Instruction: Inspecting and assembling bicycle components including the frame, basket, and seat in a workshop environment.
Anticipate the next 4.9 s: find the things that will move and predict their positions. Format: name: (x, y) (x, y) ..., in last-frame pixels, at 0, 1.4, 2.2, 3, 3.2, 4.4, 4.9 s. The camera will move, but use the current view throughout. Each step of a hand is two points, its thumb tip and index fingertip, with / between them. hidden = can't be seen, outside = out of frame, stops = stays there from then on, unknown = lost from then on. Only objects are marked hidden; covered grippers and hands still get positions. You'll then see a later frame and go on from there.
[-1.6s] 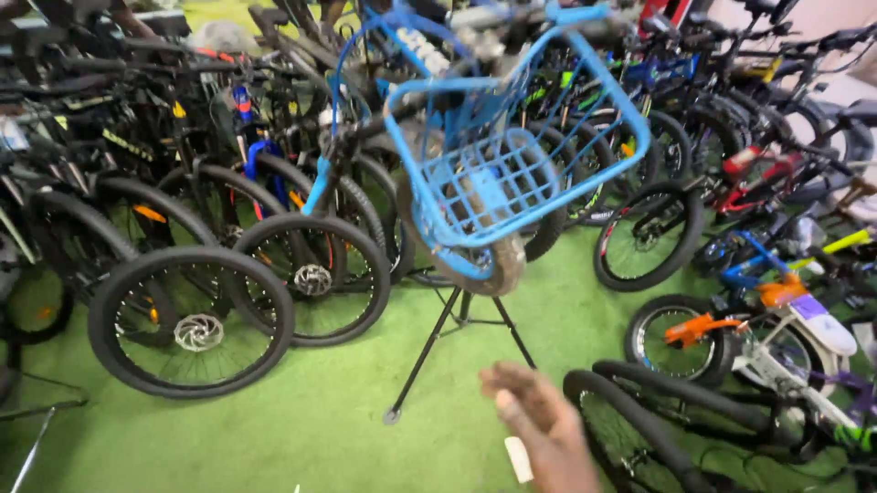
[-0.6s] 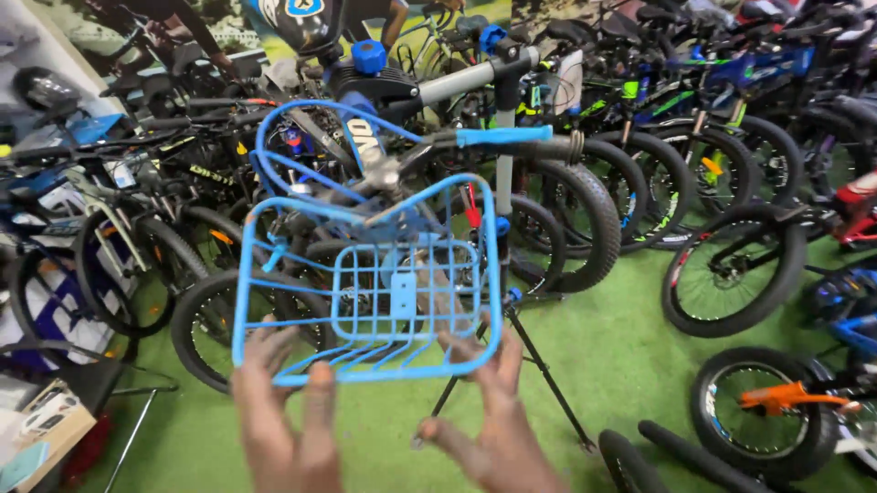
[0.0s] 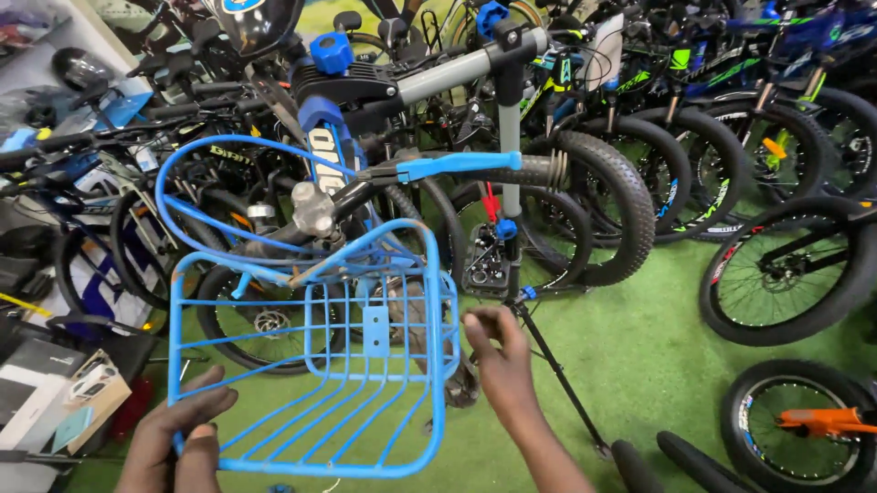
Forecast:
blue child's bicycle with wire basket: (349, 253) (364, 251) (375, 240) (317, 259) (317, 259) (344, 250) (267, 242)
left hand: (207, 429)/(230, 397) (263, 464)/(267, 427) (395, 484)/(386, 424) (159, 440)/(162, 388) (162, 318)/(192, 297) (171, 212)/(138, 227) (120, 245)/outside
right hand: (470, 319)/(466, 317) (464, 291)/(468, 294) (532, 295)/(533, 288) (547, 221)/(529, 223) outside/(452, 34) (331, 145)/(360, 159) (305, 130)/(330, 136)

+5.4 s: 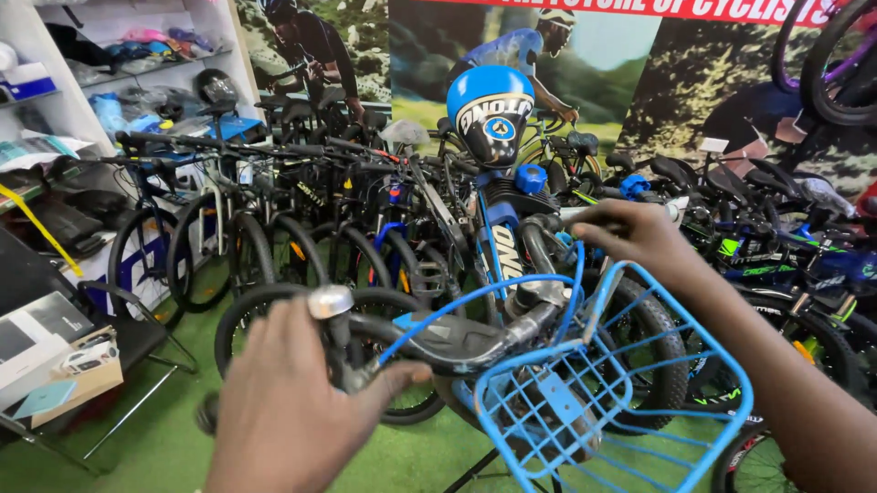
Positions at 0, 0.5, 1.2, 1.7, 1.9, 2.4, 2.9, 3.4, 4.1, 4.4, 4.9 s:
blue child's bicycle with wire basket: (528, 336) (514, 333) (510, 325) (512, 329) (491, 318) (510, 329) (516, 328) (515, 329) (520, 330) (531, 330) (536, 328)
left hand: (426, 367)/(327, 333) (402, 407)/(346, 364) (369, 409)/(343, 351) (365, 383)/(337, 335) (399, 418)/(390, 375) (394, 400)/(402, 365) (400, 402)/(406, 366) (401, 406)/(407, 370) (454, 457)/(448, 409) (486, 490)/(479, 435) (505, 491)/(535, 444)
right hand: (577, 232)/(570, 221) (608, 381)/(606, 322) (503, 445)/(523, 393) (375, 382)/(410, 332) (443, 449)/(412, 406) (605, 412)/(621, 374) (587, 409)/(589, 394) (594, 414)/(593, 400) (685, 383)/(692, 377) (673, 407)/(698, 378) (612, 486)/(612, 462)

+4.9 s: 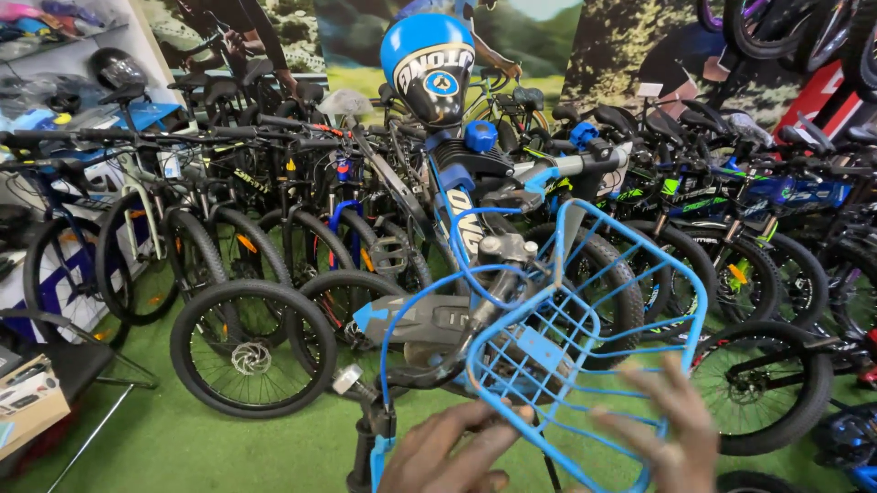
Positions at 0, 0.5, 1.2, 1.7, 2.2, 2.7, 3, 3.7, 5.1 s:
left hand: (498, 465)/(521, 414) (436, 389)/(423, 360) (434, 388)/(404, 382) (419, 394)/(397, 373) (424, 413)/(415, 403) (426, 411)/(419, 408) (397, 391)/(389, 379) (359, 360)/(383, 343) (369, 357)/(374, 321)
right hand: (596, 435)/(593, 412) (585, 441)/(581, 436) (613, 413)/(607, 413) (608, 410)/(617, 409) (622, 395)/(626, 397) (618, 403)/(624, 402) (557, 446)/(581, 435) outside (582, 365)/(611, 300)

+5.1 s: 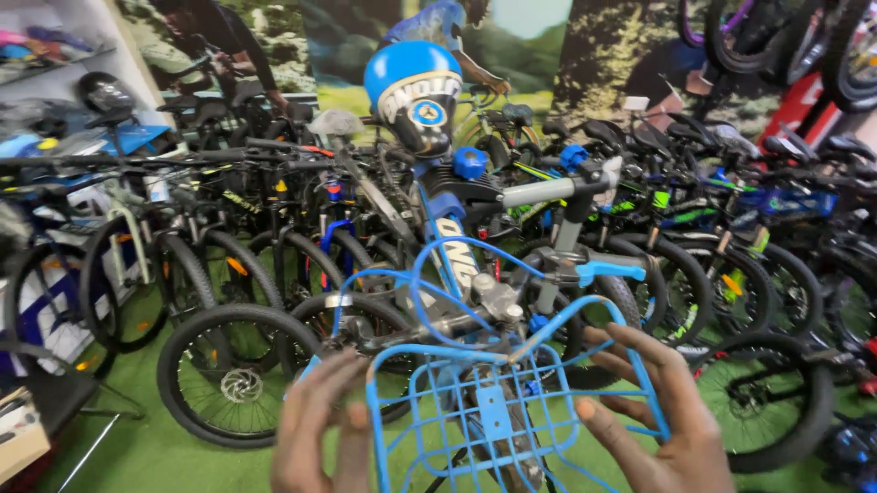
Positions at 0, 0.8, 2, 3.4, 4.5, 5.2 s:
left hand: (359, 404)/(365, 364) (338, 367)/(351, 315) (313, 399)/(320, 360) (343, 398)/(326, 372) (353, 427)/(353, 422) (379, 429)/(390, 433)
right hand: (583, 403)/(610, 333) (611, 390)/(616, 317) (611, 372)/(612, 301) (597, 394)/(608, 314) (535, 467)/(532, 435) (583, 419)/(568, 415)

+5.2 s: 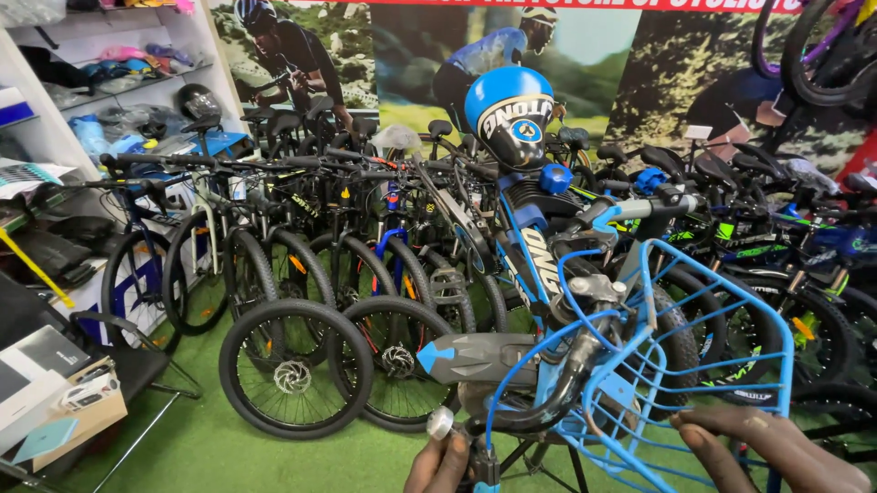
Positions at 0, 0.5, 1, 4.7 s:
blue child's bicycle with wire basket: (582, 336) (580, 336) (592, 364) (488, 320)
left hand: (458, 423)/(463, 430) (454, 417)/(454, 421) outside (393, 358)/(402, 348)

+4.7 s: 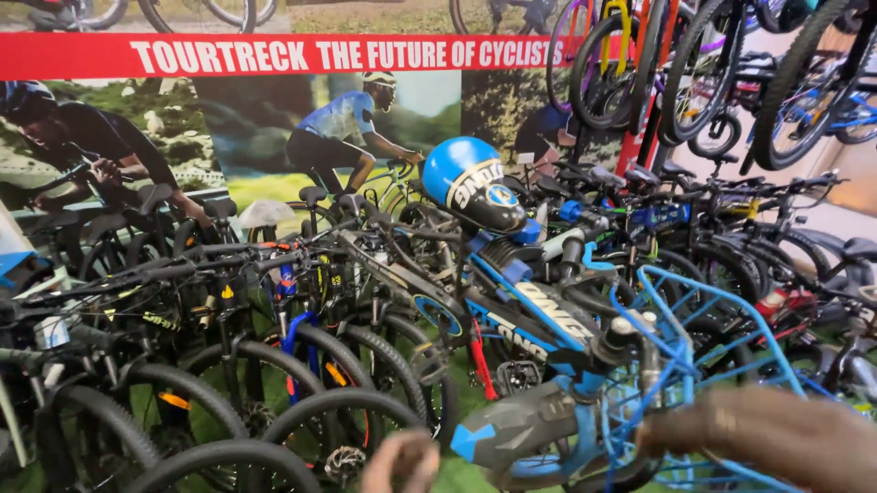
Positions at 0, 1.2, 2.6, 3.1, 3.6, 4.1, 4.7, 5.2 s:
blue child's bicycle with wire basket: (596, 370) (587, 354) (580, 364) (581, 362) (577, 354) (575, 351) stops
left hand: (433, 453)/(432, 438) (493, 280)/(482, 281) (494, 274)/(524, 279) (487, 270)/(530, 277) (484, 265)/(528, 273) (485, 265)/(528, 272) stops
right hand: outside/(625, 435) (497, 234)/(516, 230) (520, 247)/(539, 240) (514, 246)/(539, 242) (516, 253)/(538, 229) (520, 244)/(519, 218) (520, 248)/(529, 235) (534, 240)/(518, 227)

